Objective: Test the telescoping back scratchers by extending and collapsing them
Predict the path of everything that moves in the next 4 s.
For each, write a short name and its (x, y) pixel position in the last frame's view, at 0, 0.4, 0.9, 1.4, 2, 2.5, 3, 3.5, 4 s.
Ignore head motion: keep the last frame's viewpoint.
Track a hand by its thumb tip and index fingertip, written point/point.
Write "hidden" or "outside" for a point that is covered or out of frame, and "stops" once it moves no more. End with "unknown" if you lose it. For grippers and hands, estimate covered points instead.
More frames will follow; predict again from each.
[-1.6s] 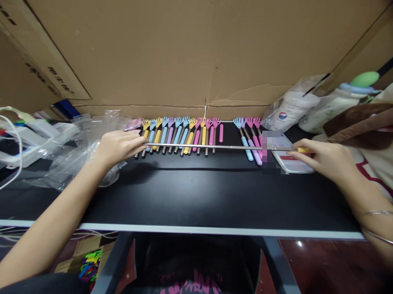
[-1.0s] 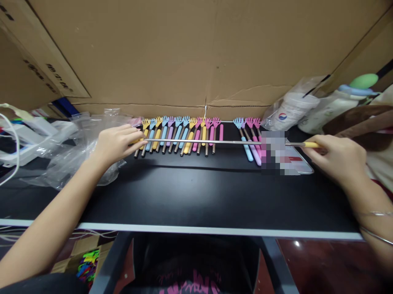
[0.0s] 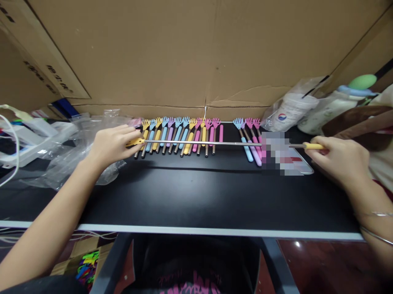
yellow telescoping back scratcher: (225, 143) (225, 143) (225, 143) (224, 148) (224, 147) (229, 145) (227, 145) (227, 145) (225, 151)
left hand: (143, 141)/(137, 140) (142, 141)/(137, 141) (140, 139)/(138, 140) (150, 144)/(144, 148) (157, 146)/(156, 140) (152, 137)/(155, 139) (146, 133)/(149, 134) (153, 136)/(152, 137) (171, 149)/(169, 145)
right hand: (307, 149)/(317, 154) (309, 146)/(317, 151) (309, 146)/(317, 151) (295, 149)/(306, 154) (286, 153)/(294, 155) (288, 150)/(298, 149) (291, 154)/(297, 149) (286, 153)/(297, 152) (270, 155)/(277, 154)

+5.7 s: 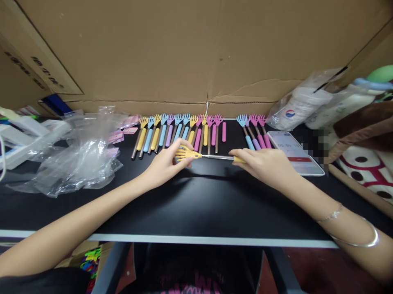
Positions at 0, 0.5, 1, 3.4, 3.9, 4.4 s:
yellow telescoping back scratcher: (220, 158) (220, 164) (220, 164) (224, 143) (227, 142) (223, 145)
left hand: (194, 158)/(192, 151) (196, 163)/(201, 159) (199, 165)/(194, 161) (135, 145)/(137, 146) (154, 143)/(157, 142) (173, 146)/(174, 145)
right hand: (235, 160)/(234, 157) (228, 166)/(225, 160) (231, 166)/(234, 163) unknown

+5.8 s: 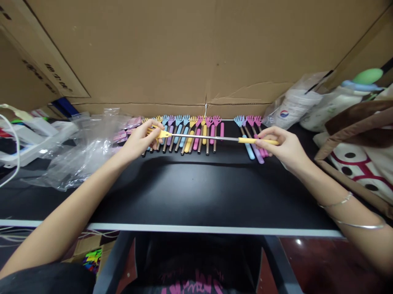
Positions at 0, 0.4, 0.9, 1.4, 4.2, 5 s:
yellow telescoping back scratcher: (214, 138) (217, 137) (218, 138) (220, 151) (216, 139) (219, 130)
left hand: (164, 129)/(163, 131) (169, 130)/(164, 131) (172, 133)/(163, 132) (192, 154)/(190, 149) (118, 142)/(121, 139) (124, 121)/(122, 127)
right hand: (253, 142)/(258, 138) (265, 136)/(268, 136) (262, 140)/(265, 140) (247, 151)/(245, 150) unknown

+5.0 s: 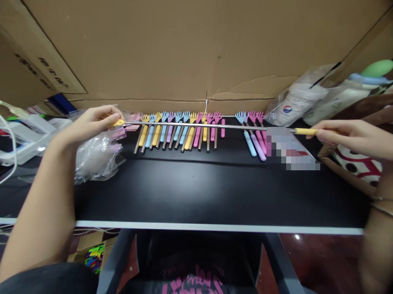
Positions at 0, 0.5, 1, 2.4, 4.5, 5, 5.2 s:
yellow telescoping back scratcher: (220, 127) (221, 133) (222, 134) (219, 154) (213, 131) (214, 121) (216, 116)
left hand: (123, 117)/(120, 124) (153, 123)/(152, 129) (157, 130)/(155, 129) (192, 157)/(195, 154) (133, 120)/(132, 127) (111, 114)/(114, 111) (117, 111)/(117, 107)
right hand: (314, 134)/(309, 135) (289, 141)/(284, 142) (287, 140)/(286, 144) (243, 156)/(245, 159) (309, 136)/(304, 141) (329, 116)/(333, 115) (336, 109)/(344, 108)

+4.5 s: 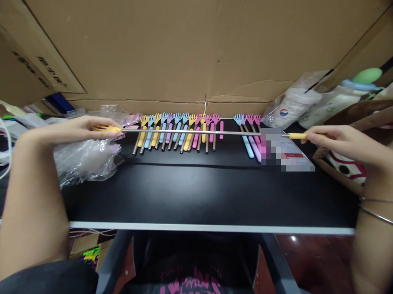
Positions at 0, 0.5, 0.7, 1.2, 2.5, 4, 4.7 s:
yellow telescoping back scratcher: (212, 132) (213, 123) (215, 118) (210, 119) (213, 120) (220, 122) (212, 129)
left hand: (132, 120)/(131, 127) (111, 114)/(113, 111) (116, 111)/(117, 107) (120, 103)/(116, 100) (102, 112)/(101, 102) (112, 118)/(109, 109) (135, 125)/(129, 120)
right hand: (304, 139)/(300, 143) (322, 120)/(326, 119) (329, 113)/(337, 112) (315, 120)/(319, 122) (333, 126)/(339, 118) (328, 127)/(337, 121) (293, 130)/(297, 128)

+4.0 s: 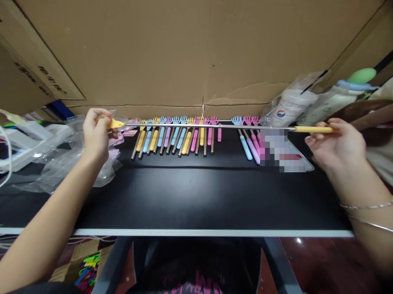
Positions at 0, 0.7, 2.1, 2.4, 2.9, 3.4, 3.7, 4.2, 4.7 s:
yellow telescoping back scratcher: (216, 126) (208, 133) (215, 141) (216, 149) (214, 156) (212, 157) (212, 158) (212, 161) (212, 162)
left hand: (110, 124)/(107, 115) (132, 130)/(127, 125) (164, 144)/(156, 136) (174, 153)/(170, 147) (182, 161)/(180, 154) (182, 161)/(180, 155) (182, 162)/(180, 155) (183, 165)/(179, 158) (184, 164)/(180, 161)
right hand: (324, 128)/(332, 121) (289, 131)/(293, 129) (267, 143)/(273, 140) (259, 149)/(266, 149) (246, 158)/(247, 157) (241, 160)/(236, 157) (241, 161)/(236, 158) (240, 165)/(237, 161) (239, 166)/(238, 162)

